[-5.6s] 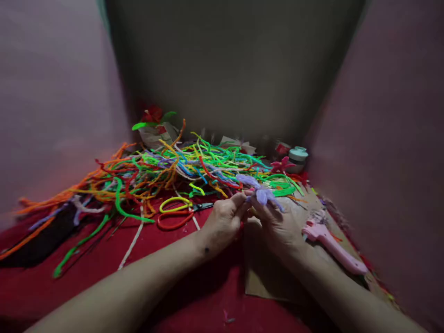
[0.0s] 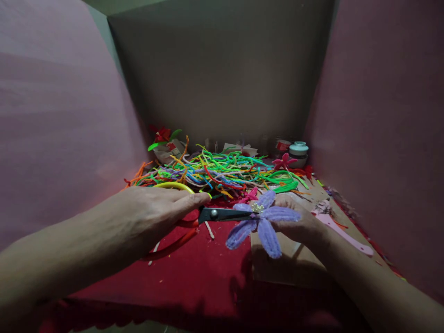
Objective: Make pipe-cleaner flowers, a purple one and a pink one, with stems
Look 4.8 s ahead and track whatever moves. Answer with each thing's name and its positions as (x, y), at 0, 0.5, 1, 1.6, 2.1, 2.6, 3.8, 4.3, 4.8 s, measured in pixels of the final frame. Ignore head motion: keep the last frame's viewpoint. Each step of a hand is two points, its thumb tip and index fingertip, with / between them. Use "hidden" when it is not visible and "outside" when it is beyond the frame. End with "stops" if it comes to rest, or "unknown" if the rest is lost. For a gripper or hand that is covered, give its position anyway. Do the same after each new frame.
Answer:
purple pipe-cleaner flower: (259, 213) (262, 223) (267, 233) (267, 234) (267, 232) (268, 202) (260, 185) stops
scissors with yellow and red handles: (197, 216) (198, 222) (203, 230) (202, 232) (202, 233) (188, 220) (195, 217) stops
left hand: (174, 210)/(211, 200) (172, 221)/(211, 205) (178, 226)/(220, 207) (175, 232)/(221, 208) (175, 233)/(224, 210) (179, 223)/(194, 211) (253, 199)/(254, 205) (255, 195)/(252, 204) (257, 203)/(255, 210)
right hand: (266, 229)/(264, 231) (275, 240)/(269, 243) (275, 248)/(274, 252) (278, 249)/(275, 251) (275, 243)/(276, 248) (266, 214)/(265, 220) (255, 194)/(252, 195) (254, 195)/(251, 200) unknown

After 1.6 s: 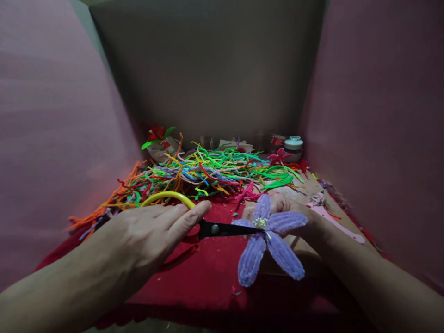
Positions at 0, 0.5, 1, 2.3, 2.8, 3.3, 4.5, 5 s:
purple pipe-cleaner flower: (262, 228) (262, 226) (262, 197) (255, 181) (254, 181) (255, 181) (258, 186) (259, 178)
scissors with yellow and red handles: (197, 228) (197, 229) (185, 218) (190, 214) stops
left hand: (169, 230)/(215, 204) (169, 231)/(217, 205) (175, 221)/(190, 208) (249, 194)/(250, 201) (250, 190)/(247, 199) (253, 198)/(251, 205) (246, 193)/(249, 200) (225, 183)/(228, 187)
right hand: (273, 242)/(270, 244) (269, 236)/(271, 241) (261, 208)/(260, 214) (251, 190)/(248, 190) (250, 190)/(246, 195) unknown

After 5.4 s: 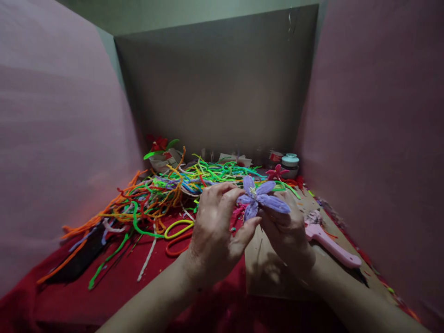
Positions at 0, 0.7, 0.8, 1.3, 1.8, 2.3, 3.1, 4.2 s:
purple pipe-cleaner flower: (254, 197) (256, 198) (255, 198) (254, 207) (252, 211) (247, 220) (252, 207) (258, 189)
left hand: (253, 218)/(247, 195) (253, 226)/(255, 205) (244, 217)/(253, 202) (240, 193)/(246, 199) (237, 191)/(243, 186) (250, 202)/(271, 199) (230, 211)/(242, 189) (257, 204)/(256, 213)
right hand: (260, 209)/(254, 205) (259, 210)/(253, 209) (259, 211)/(253, 212) (257, 217)/(251, 221) (257, 219)/(249, 224) (253, 226)/(250, 231) (256, 217)/(249, 222) (254, 200)/(248, 196)

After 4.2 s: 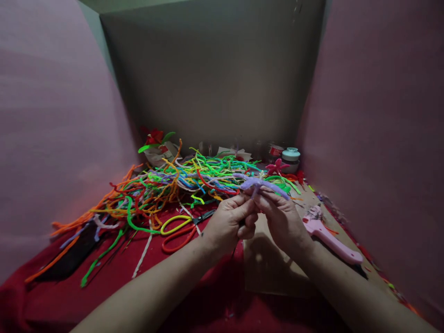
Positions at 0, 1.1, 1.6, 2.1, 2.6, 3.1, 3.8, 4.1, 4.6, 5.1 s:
purple pipe-cleaner flower: (259, 184) (246, 187) (247, 190) (253, 193) (249, 197) (257, 190) (250, 193) (251, 194) (251, 191) (259, 193)
left hand: (258, 200)/(257, 210) (242, 197)/(241, 207) (240, 205)/(242, 217) (246, 206)/(250, 208) (242, 212)/(242, 223) (249, 209)/(248, 216) (241, 211)/(239, 218) (242, 210)/(243, 222) (245, 208)/(244, 217) (242, 205)/(244, 199)
right hand: (254, 196)/(248, 192) (237, 195)/(234, 192) (241, 203)/(238, 198) (245, 201)/(239, 199) (241, 208)/(240, 214) (247, 199)/(241, 200) (241, 204)/(235, 207) (243, 202)/(237, 207) (243, 198)/(240, 209) (247, 205)/(244, 200)

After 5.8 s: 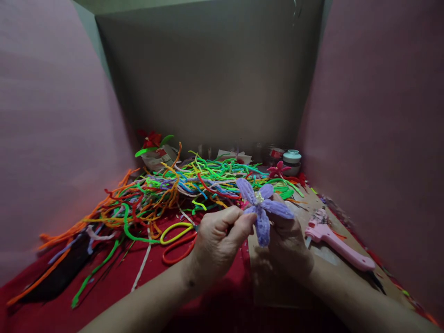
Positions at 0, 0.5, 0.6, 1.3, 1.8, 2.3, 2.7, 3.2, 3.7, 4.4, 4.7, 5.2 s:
purple pipe-cleaner flower: (258, 203) (255, 206) (254, 207) (251, 208) (250, 209) (252, 209) (266, 194) (257, 192) stops
left hand: (253, 213)/(245, 239) (255, 214)/(245, 234) (257, 219)/(248, 235) (256, 220)/(252, 224) (247, 204)/(245, 213) (236, 197)/(233, 208) (260, 219)/(257, 214) (257, 207)/(250, 220) (252, 209)/(251, 218) (250, 217)/(253, 223) (254, 211)/(247, 229) (253, 211)/(252, 226)
right hand: (253, 216)/(249, 214) (253, 217)/(249, 220) (252, 218)/(249, 222) (254, 218)/(250, 222) (252, 220)/(248, 223) (251, 219)/(247, 222) (257, 200)/(247, 201) (249, 204)/(242, 204) (254, 205)/(244, 203) (249, 207)/(249, 209) (248, 208)/(248, 213) (251, 207)/(247, 210)

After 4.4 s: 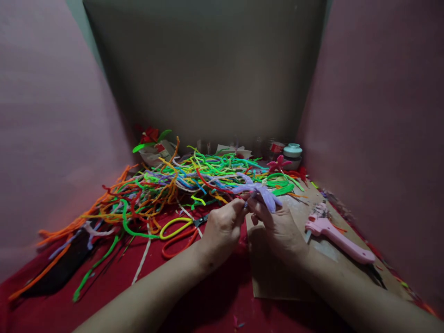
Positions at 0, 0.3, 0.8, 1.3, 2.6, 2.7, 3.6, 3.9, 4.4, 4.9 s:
purple pipe-cleaner flower: (257, 190) (258, 187) (260, 187) (265, 195) (251, 208) (251, 209) (257, 195) (265, 183) (261, 187) (256, 187)
left hand: (250, 212)/(253, 218) (253, 205)/(247, 223) (253, 205)/(252, 220) (229, 183)/(235, 193) (246, 205)/(241, 210) (245, 206)/(240, 211) unknown
right hand: (248, 201)/(248, 203) (247, 203)/(247, 208) (251, 201)/(246, 204) (262, 202)/(258, 207) (249, 217)/(246, 211) unknown

